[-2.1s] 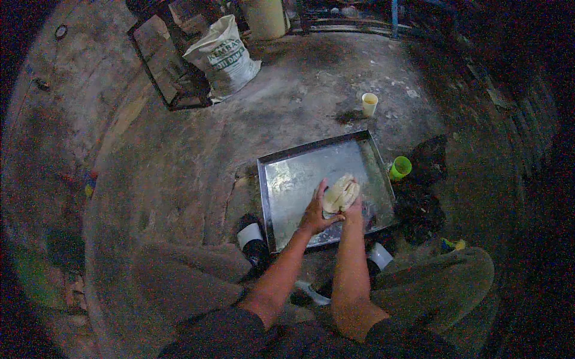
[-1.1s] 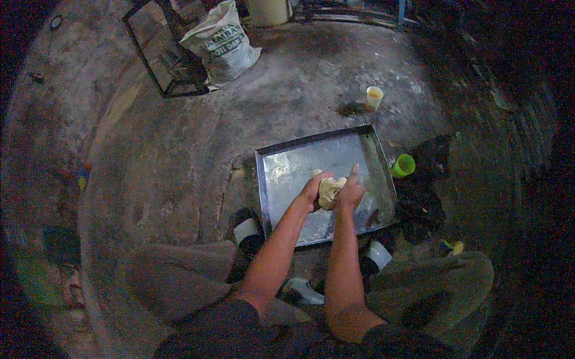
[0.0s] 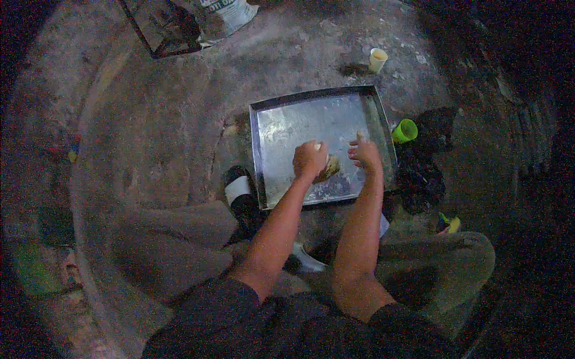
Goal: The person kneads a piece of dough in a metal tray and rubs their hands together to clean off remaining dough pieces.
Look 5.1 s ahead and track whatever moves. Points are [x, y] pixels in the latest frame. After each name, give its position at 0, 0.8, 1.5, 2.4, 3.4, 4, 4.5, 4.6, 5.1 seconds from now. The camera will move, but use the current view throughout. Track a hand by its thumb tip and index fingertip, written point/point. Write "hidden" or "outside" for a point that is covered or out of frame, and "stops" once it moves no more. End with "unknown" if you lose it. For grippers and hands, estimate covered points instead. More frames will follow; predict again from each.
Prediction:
pale lump of dough: [323, 162] [329, 197] [332, 171] [300, 141] stops
left hand: [325, 143]/[319, 151] [336, 194]/[334, 188] [339, 158]/[331, 159] [282, 154]/[265, 145] [327, 197]/[315, 187] [323, 167]/[322, 152] [301, 185]/[302, 181] [283, 192]/[282, 190] [310, 198]/[308, 196]
right hand: [358, 133]/[351, 144] [375, 162]/[377, 165] [380, 149]/[378, 151] [324, 165]/[337, 152] [343, 167]/[340, 157] [372, 191]/[375, 189] [340, 179]/[343, 178] [345, 174]/[348, 173] [336, 179]/[336, 179]

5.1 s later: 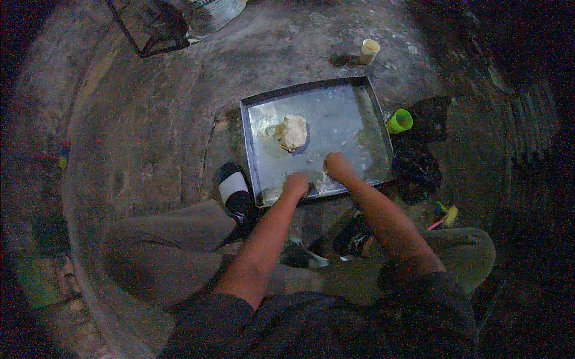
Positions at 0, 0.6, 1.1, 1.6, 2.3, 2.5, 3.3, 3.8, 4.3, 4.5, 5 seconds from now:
pale lump of dough: [293, 133] [293, 133] [293, 133] [293, 133] [296, 141] [302, 143] [312, 146] [327, 176] [329, 181] [335, 176] [325, 171]
left hand: [304, 187]/[303, 185] [285, 177]/[285, 174] [301, 180]/[303, 176] [287, 176]/[285, 171] [297, 146]/[285, 133] [297, 149]/[289, 138] [310, 151]/[303, 136] [323, 180]/[333, 164] [330, 186]/[336, 177] [342, 174]/[338, 165] [335, 171]/[328, 158]
right hand: [328, 168]/[328, 168] [331, 194]/[324, 193] [327, 187]/[324, 185] [311, 188]/[316, 184] [329, 168]/[332, 166] [315, 145]/[316, 140] [328, 146]/[333, 131] [339, 182]/[339, 169] [339, 187]/[337, 177] [345, 182]/[343, 168] [347, 169]/[346, 164]

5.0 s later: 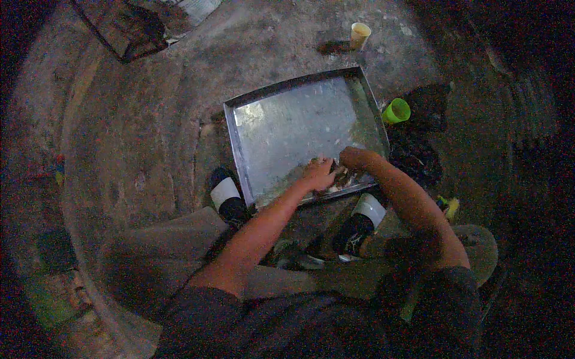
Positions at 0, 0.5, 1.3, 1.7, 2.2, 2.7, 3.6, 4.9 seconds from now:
pale lump of dough: [323, 174] [342, 189] [277, 197] [275, 199] [301, 201] [301, 178] [336, 190] [333, 175]
rectangular metal tray: [307, 137] [307, 137] [307, 137] [304, 153] [291, 163] [284, 170] [300, 163] [305, 155]
left hand: [335, 174]/[328, 160] [355, 184]/[351, 174] [280, 185]/[276, 184] [275, 185]/[270, 185] [306, 188]/[301, 188] [307, 163]/[301, 168] [342, 185]/[341, 178] [345, 181]/[326, 166]
right hand: [348, 172]/[347, 168] [372, 186]/[377, 176] [348, 151]/[351, 147] [377, 146]/[382, 144] [374, 165]/[376, 165] [361, 165]/[364, 165] [373, 160]/[376, 161] [369, 171]/[372, 169]

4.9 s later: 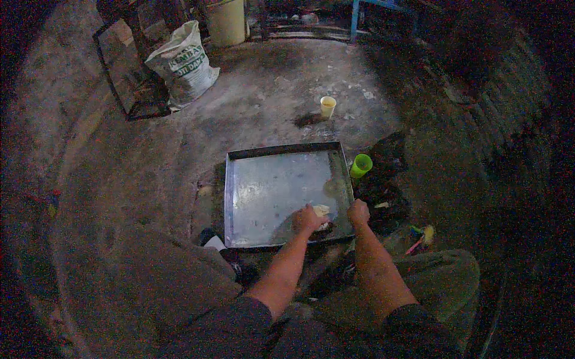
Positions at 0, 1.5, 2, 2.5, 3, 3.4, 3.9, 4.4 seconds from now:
pale lump of dough: [317, 215] [271, 171] [272, 191] [292, 193] [294, 217] [285, 229] [288, 216] [301, 200]
left hand: [328, 219]/[310, 207] [249, 169]/[263, 160] [253, 165]/[267, 178] [283, 172]/[277, 161] [277, 192]/[274, 191] [271, 197]/[272, 196] [261, 193]/[263, 190] [261, 194]/[264, 192]
right hand: [351, 209]/[355, 207] [286, 163]/[284, 159] [271, 168]/[262, 182] [293, 169]/[287, 182] [290, 198]/[299, 193] [277, 223]/[278, 218] [278, 195]/[286, 196] [286, 191]/[295, 183]

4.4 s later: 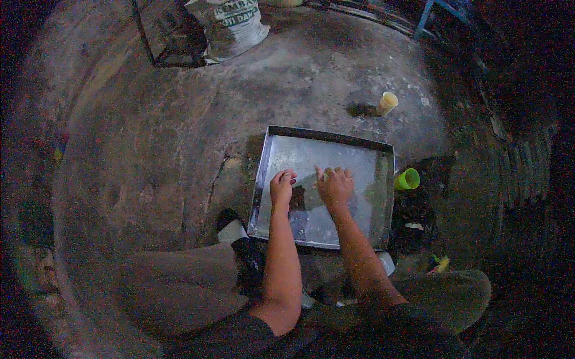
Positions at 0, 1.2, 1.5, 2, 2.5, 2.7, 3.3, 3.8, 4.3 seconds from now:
pale lump of dough: [334, 188] [317, 192] [316, 190] [329, 195] [364, 193] [353, 191] [354, 181] [340, 193] [338, 178]
left hand: [289, 171]/[291, 171] [325, 163]/[308, 152] [329, 167]/[317, 159] [324, 176]/[319, 183] [356, 159]/[357, 167] [351, 162]/[353, 169] [336, 188]/[322, 182] [328, 204]/[314, 199] [318, 227]/[307, 204]
right hand: [319, 174]/[331, 167] [363, 175]/[364, 173] [350, 190]/[355, 189] [340, 186]/[338, 198] [361, 173]/[363, 180] [352, 170]/[353, 179] [354, 166]/[360, 161] [329, 184]/[341, 177] [330, 183]/[337, 170]

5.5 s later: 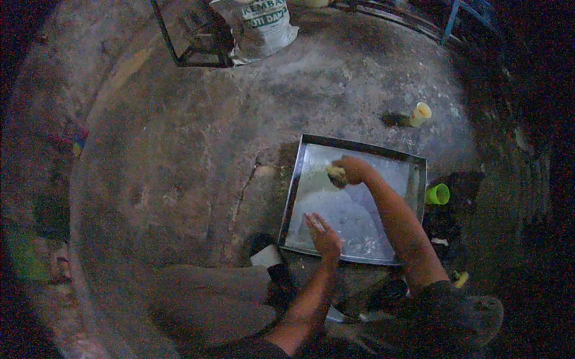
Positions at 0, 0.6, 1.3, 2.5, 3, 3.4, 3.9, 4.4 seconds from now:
pale lump of dough: [340, 173] [322, 193] [349, 207] [354, 221] [340, 234] [345, 229] [349, 204] [341, 220]
left hand: [333, 232]/[317, 214] [343, 238]/[310, 214] [331, 204]/[340, 201] [349, 211]/[342, 201] [304, 210]/[322, 202] [300, 198]/[313, 193] [333, 200]/[335, 203] [329, 201]/[336, 206]
right hand: [342, 181]/[333, 170] [327, 198]/[317, 191] [360, 212]/[350, 202] [357, 208]/[365, 204] [329, 228]/[345, 218] [329, 218]/[336, 216] [367, 184]/[360, 194] [356, 202]/[344, 211]

